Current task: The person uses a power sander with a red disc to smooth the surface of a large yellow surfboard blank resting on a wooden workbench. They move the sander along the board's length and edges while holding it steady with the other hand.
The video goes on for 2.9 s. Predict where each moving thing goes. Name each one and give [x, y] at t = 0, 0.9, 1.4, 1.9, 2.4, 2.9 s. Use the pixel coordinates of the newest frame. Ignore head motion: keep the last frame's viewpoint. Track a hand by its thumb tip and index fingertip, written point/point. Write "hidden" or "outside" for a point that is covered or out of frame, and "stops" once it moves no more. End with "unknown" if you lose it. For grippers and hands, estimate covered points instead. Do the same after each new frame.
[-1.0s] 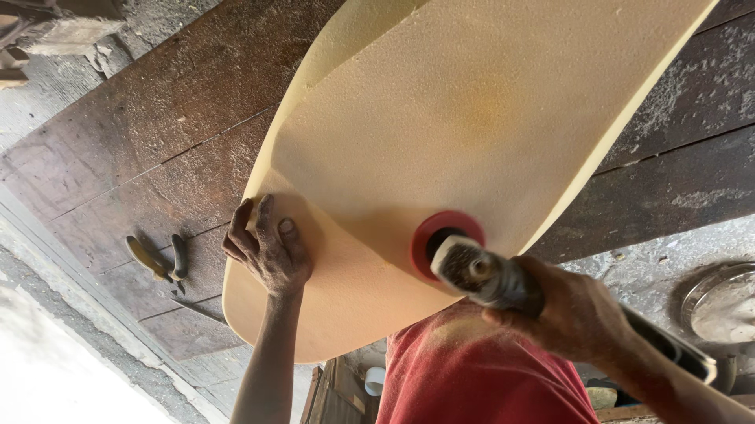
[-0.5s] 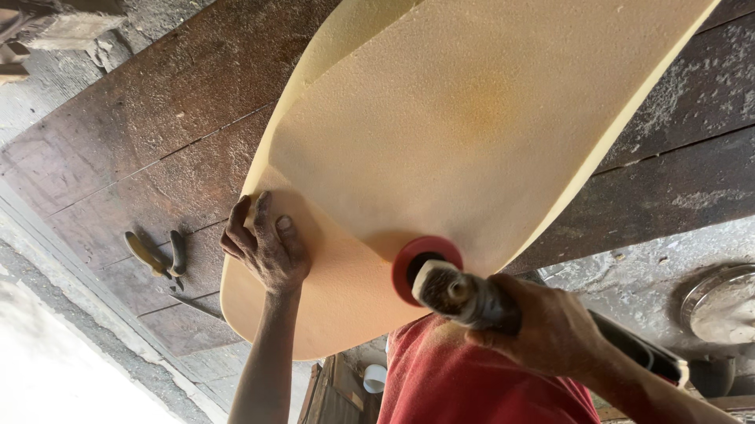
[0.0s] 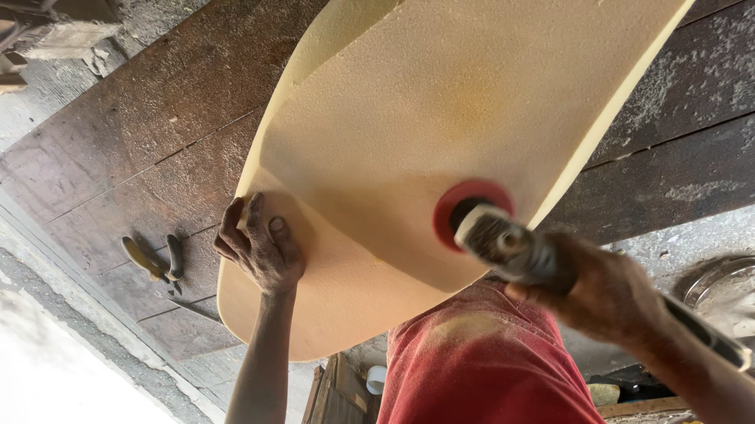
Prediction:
power sander with red disc: [514, 250] [509, 264] [477, 301] [548, 239] [481, 309] [566, 244]
right hand: [512, 293]/[526, 247] [510, 306]/[520, 260] [480, 337]/[489, 290] [545, 288]/[561, 240] [482, 344]/[494, 295] [558, 295]/[572, 245]

